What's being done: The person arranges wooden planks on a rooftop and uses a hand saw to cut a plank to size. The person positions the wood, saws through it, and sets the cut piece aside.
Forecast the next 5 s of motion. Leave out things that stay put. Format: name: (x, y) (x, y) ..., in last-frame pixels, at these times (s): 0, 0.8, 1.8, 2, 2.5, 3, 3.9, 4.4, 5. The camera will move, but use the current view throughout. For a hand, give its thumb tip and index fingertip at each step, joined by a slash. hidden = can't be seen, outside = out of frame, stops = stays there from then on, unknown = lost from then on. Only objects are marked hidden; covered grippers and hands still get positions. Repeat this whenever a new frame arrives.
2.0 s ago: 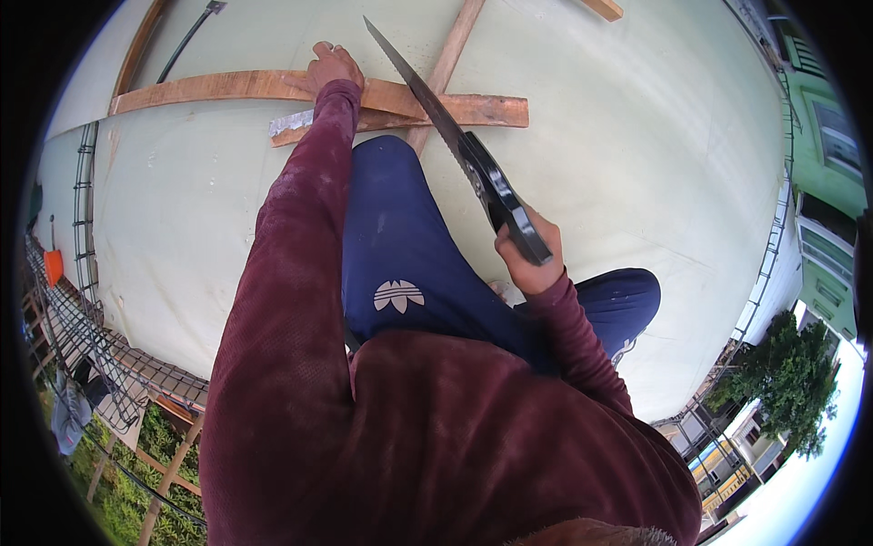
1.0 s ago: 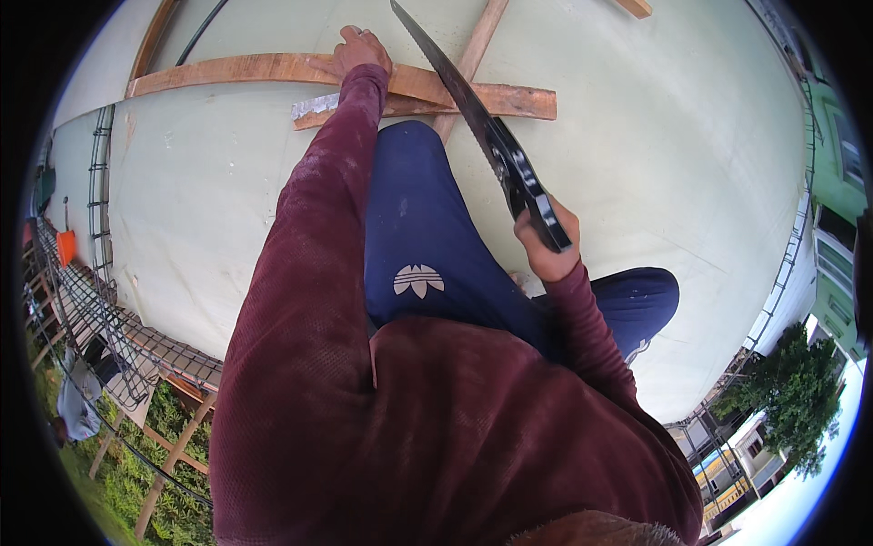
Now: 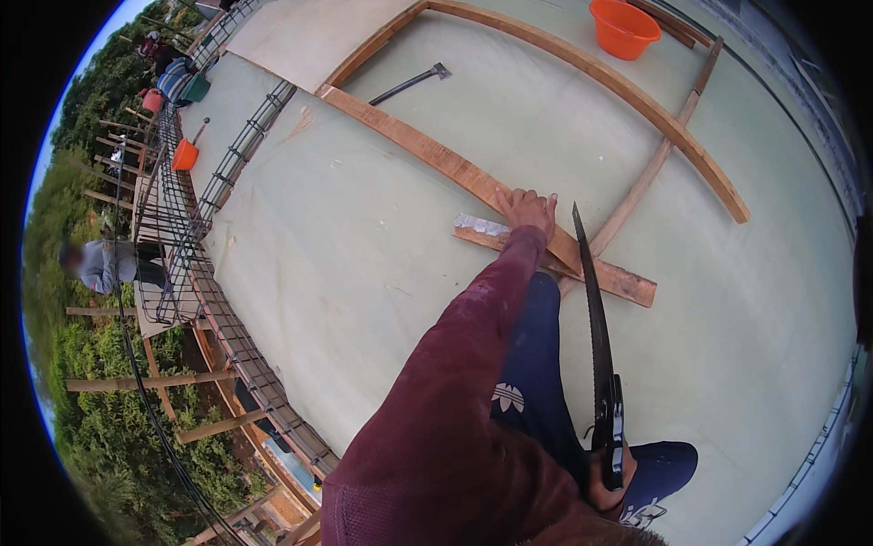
hand saw with black handle: (602, 348) (595, 264) (599, 294) (600, 297) (596, 278) (596, 273) (603, 326) (602, 344) (599, 278)
right hand: (598, 443)/(611, 418) (600, 366)/(602, 360) (605, 395)/(604, 387) (598, 396)/(598, 391) (599, 373)/(600, 365) (601, 362)/(600, 362) (612, 420)/(617, 396) (608, 425)/(611, 411) (598, 383)/(600, 378)

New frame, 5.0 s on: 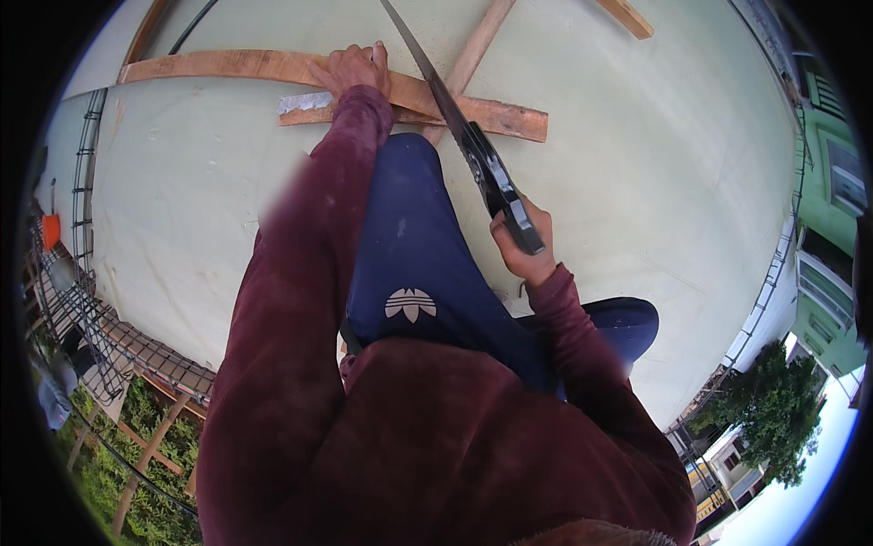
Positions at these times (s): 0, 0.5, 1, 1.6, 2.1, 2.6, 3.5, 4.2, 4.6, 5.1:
hand saw with black handle: (457, 120) (458, 142) (471, 156) (439, 107) (456, 134) (477, 170) (502, 224) (482, 188) (507, 235) (497, 213)
left hand: (371, 54)/(362, 67) (367, 52)/(361, 67) (374, 54)/(373, 67) (370, 54)/(368, 67) (369, 54)/(362, 70) (357, 49)/(347, 58) (364, 52)/(358, 68) stops
right hand: (504, 244)/(504, 237) (515, 266)/(511, 248) (529, 275)/(524, 258) (504, 243)/(497, 208) (514, 259)/(510, 251) (527, 284)/(524, 230) (549, 337)/(550, 292) (529, 281)/(525, 237) (552, 341)/(549, 296) (546, 329)/(540, 298)

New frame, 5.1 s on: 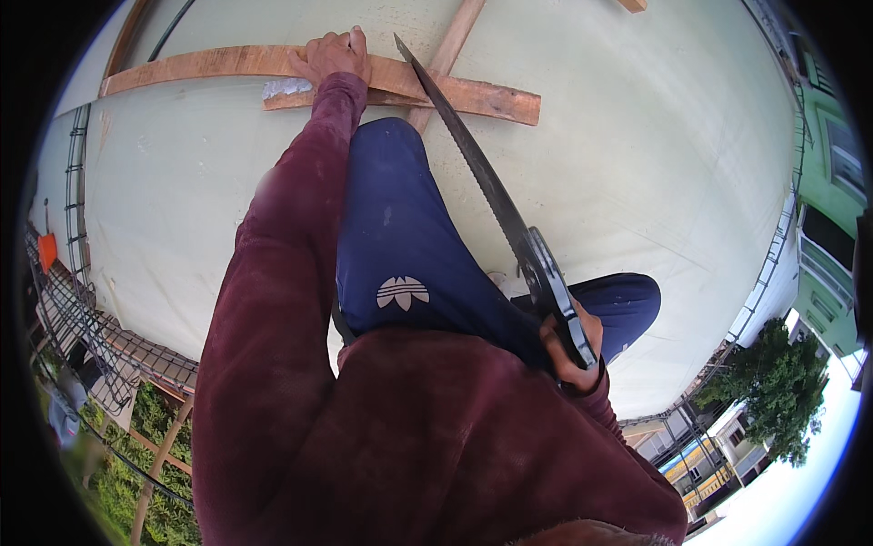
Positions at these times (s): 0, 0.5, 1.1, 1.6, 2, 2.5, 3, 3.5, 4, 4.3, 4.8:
hand saw with black handle: (498, 198) (486, 177) (501, 215) (491, 196) (446, 100) (439, 89) (444, 112) (444, 106) (451, 109) (482, 199) (470, 179)
right hand: (546, 319)/(541, 286) (531, 295)/(526, 272) (551, 334)/(551, 284) (537, 307)/(535, 256) (486, 218)/(492, 167) (479, 198)/(482, 147) (481, 214)/(482, 167) (481, 208)/(483, 161) (493, 229)/(488, 181) (530, 319)/(529, 268) (516, 290)/(516, 240)

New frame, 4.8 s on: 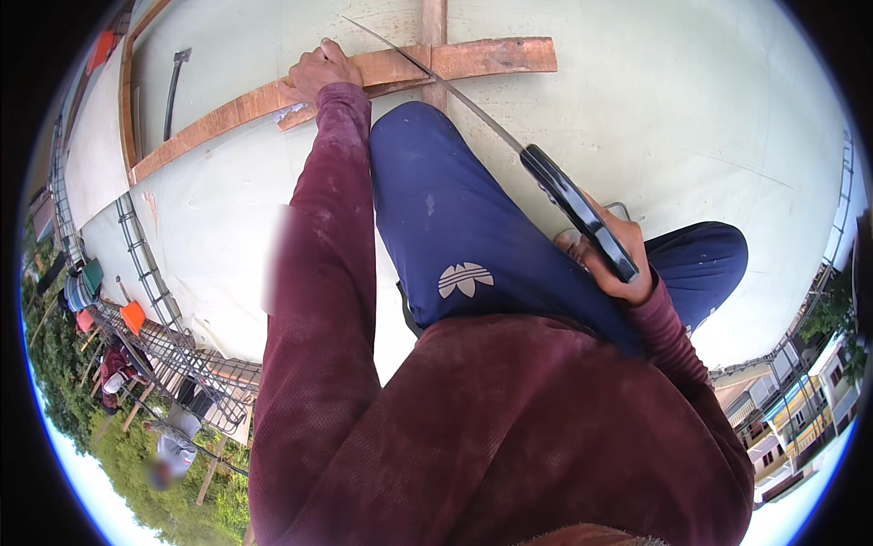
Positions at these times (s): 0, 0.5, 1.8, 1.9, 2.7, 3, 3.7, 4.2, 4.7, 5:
hand saw with black handle: (502, 134) (474, 105) (453, 90) (454, 89) (664, 58) (644, 61) (637, 69) (632, 87) stops
small triangular wood piece: hidden hidden (414, 23) (414, 23) (414, 23) outside (505, 71) (558, 178) (311, 217) (353, 198)
left hand: (328, 41)/(334, 55) (331, 35)/(336, 53) (327, 36)/(328, 53) (326, 32)/(327, 50) (373, 22)/(349, 1) (396, 9)/outside (482, 62)/(486, 61) (546, 156)/(545, 152) (331, 163)/(326, 163) (360, 171)/(343, 167)
right hand: (587, 244)/(573, 187) (560, 212)/(544, 155) (545, 195)/(529, 143) (535, 183)/(520, 132) (658, 151)/(667, 108) (629, 158)/(632, 112) (583, 111)/(586, 94) (558, 136)/(545, 142) (531, 143)/(528, 123) (538, 167)/(529, 146)

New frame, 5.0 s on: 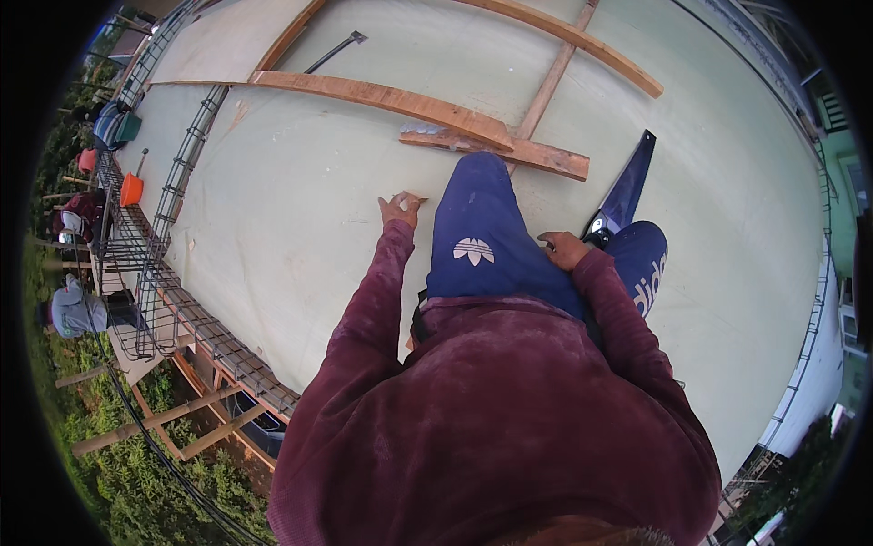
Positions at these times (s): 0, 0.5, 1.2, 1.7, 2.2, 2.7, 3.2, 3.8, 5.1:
left hand: (416, 202)/(403, 194) (508, 154)/(483, 125) (505, 168)/(476, 129) (504, 173)/(479, 129) (474, 142)/(459, 121) (440, 274)/(435, 255) (424, 276)/(420, 256) (421, 257)/(417, 235) (480, 178)/(479, 141)
right hand: (542, 250)/(540, 238) (555, 238)/(553, 212) (615, 384)/(598, 406) (559, 194)/(571, 163) (512, 209)/(534, 189) (523, 212)/(539, 198) (508, 208)/(525, 194) (522, 226)/(548, 197) (522, 254)/(521, 238)

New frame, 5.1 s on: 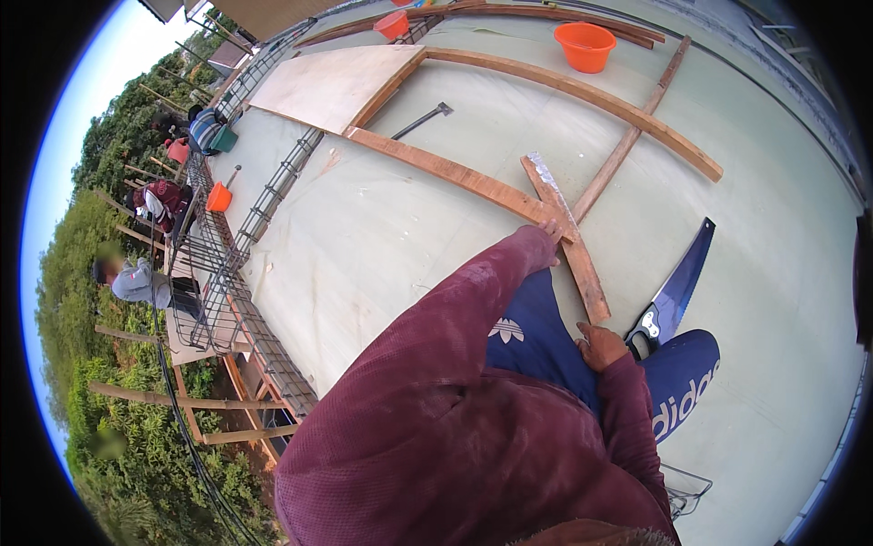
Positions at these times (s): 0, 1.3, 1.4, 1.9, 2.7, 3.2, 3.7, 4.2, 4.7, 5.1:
left hand: (554, 266)/(559, 230) (569, 271)/(569, 227) (568, 272)/(569, 226) (559, 265)/(564, 220) (545, 244)/(552, 209) (558, 251)/(562, 219) (560, 261)/(564, 226) unknown
right hand: (578, 341)/(580, 326) (594, 344)/(599, 341) (593, 346)/(600, 342) (582, 344)/(588, 339) (570, 333)/(576, 331) (581, 341)/(584, 340) (589, 342)/(589, 332) (666, 467)/(694, 459) (663, 431)/(677, 415) (634, 388)/(632, 366)

